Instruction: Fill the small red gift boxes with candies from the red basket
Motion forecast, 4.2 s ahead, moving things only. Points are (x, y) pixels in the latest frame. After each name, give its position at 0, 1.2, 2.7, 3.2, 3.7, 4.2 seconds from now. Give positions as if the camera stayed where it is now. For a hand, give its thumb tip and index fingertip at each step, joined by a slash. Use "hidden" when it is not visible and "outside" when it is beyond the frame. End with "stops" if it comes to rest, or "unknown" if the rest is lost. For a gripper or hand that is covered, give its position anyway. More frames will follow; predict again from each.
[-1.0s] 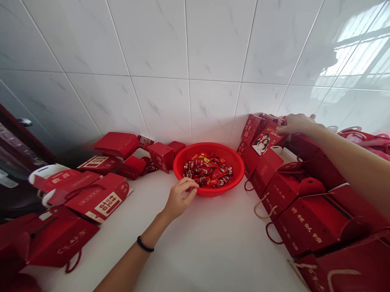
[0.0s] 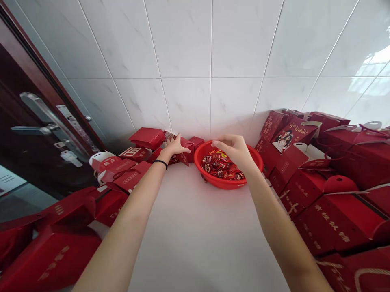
small red floral gift box: (185, 151) (215, 209) (225, 197) stops
left hand: (189, 153)/(179, 134) (216, 176)/(213, 191) (215, 156)/(216, 163) (222, 183)/(227, 171) (222, 179)/(227, 173) (226, 160)/(232, 151)
right hand: (214, 141)/(213, 144) (223, 192)/(226, 198) (246, 148)/(244, 148) (240, 150)/(240, 151) stops

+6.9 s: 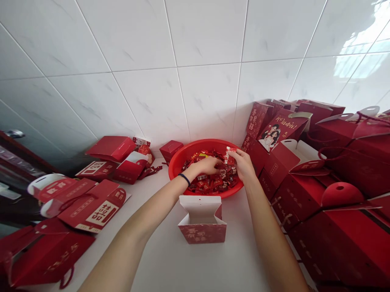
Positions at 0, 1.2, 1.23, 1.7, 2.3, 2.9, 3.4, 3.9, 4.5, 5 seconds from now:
handful of red wrapped candies: (230, 156) (231, 155) (231, 155) (232, 155) (232, 155) (232, 154) (225, 158) (206, 189) (204, 199) hidden
red wrapped candy: hidden hidden hidden hidden hidden (211, 160) (192, 205) hidden hidden hidden
left hand: (220, 172)/(223, 171) (220, 166)/(222, 166) (221, 173)/(222, 173) (212, 186)/(212, 184) (209, 176)/(207, 173) (216, 164)/(217, 161) (194, 207)/(197, 197) (194, 213)/(198, 195) stops
right hand: (226, 150)/(227, 152) (227, 152)/(229, 149) (227, 152)/(230, 149) (229, 152)/(231, 150) (229, 151)/(231, 150) (228, 150)/(230, 149) (220, 163)/(220, 152) (201, 193)/(198, 188) (201, 208)/(194, 209) (195, 202)/(196, 201)

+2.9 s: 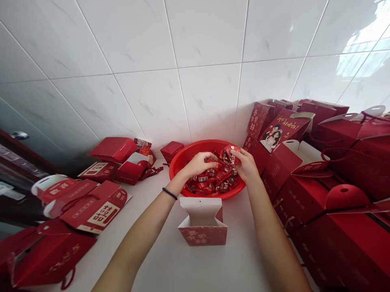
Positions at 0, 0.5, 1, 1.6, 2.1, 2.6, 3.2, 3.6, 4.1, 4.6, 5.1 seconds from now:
small red floral gift box: (203, 225) (203, 225) (208, 225) (209, 225) (207, 227) (208, 226) (206, 222) (207, 222) (207, 221) (201, 219) (186, 193)
handful of red wrapped candies: (232, 155) (225, 159) (206, 191) (204, 201) hidden hidden hidden hidden hidden hidden hidden
red wrapped candy: (211, 161) (192, 207) hidden hidden hidden hidden hidden hidden hidden hidden hidden
left hand: (216, 165)/(217, 162) (194, 210)/(197, 199) (194, 216)/(198, 197) (193, 217)/(198, 194) (193, 215)/(199, 195) (196, 227)/(197, 186) (190, 207)/(193, 208) (194, 211)/(195, 209) (195, 208)/(199, 201) (190, 204)/(193, 199) (167, 198)/(178, 200)
right hand: (229, 151)/(231, 150) (220, 165)/(220, 153) (201, 195)/(197, 189) (201, 210)/(194, 211) (195, 204)/(196, 203) (206, 212)/(205, 185) (210, 210)/(213, 208) (212, 209)/(218, 211) (214, 209)/(222, 210) (208, 207)/(216, 210) (200, 174)/(210, 181)

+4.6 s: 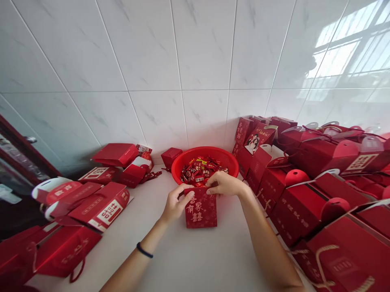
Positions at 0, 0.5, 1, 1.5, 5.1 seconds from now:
small red floral gift box: (201, 208) (196, 179) (299, 45) (306, 107) hidden
left hand: (194, 192)/(195, 190) (174, 190)/(182, 193) (188, 195)/(189, 201) (194, 198)/(193, 205) (196, 204)/(196, 208)
right hand: (208, 193)/(215, 194) (205, 162)/(212, 166) (319, 36)/(320, 43) (318, 98)/(319, 99) (280, 81)/(288, 87)

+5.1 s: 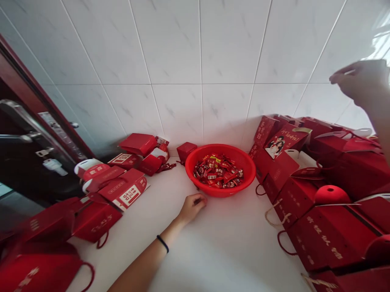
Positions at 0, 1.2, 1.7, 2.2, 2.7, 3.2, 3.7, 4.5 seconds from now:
red gift box with rope handles: (124, 189) (126, 189) (168, 189) (195, 214) (195, 221) (208, 217) stops
left hand: (206, 202)/(206, 205) (146, 176)/(137, 170) (153, 171)/(157, 173) (185, 189)/(189, 189) (171, 227)/(187, 199) (188, 221)/(201, 191) (214, 183)/(218, 178) (222, 170)/(227, 171)
right hand: (325, 72)/(335, 80) (244, 149)/(242, 150) (224, 161)/(221, 159) (209, 207)/(208, 203) (211, 226)/(217, 212) (226, 183)/(226, 178) (233, 156)/(234, 156) (243, 155)/(242, 154)

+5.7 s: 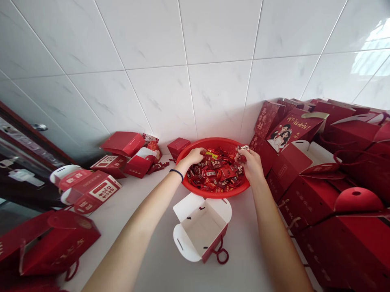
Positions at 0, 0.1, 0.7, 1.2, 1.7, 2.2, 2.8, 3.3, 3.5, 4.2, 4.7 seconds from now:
left hand: (202, 159)/(209, 152) (204, 161)/(210, 152) (199, 151)/(202, 145) (218, 157)/(217, 157) (217, 167)/(217, 158) (219, 166)/(221, 162) (214, 166)/(218, 158) (221, 157)/(218, 152) (216, 155)/(213, 152) (228, 147)/(221, 151) (243, 154)/(238, 155)

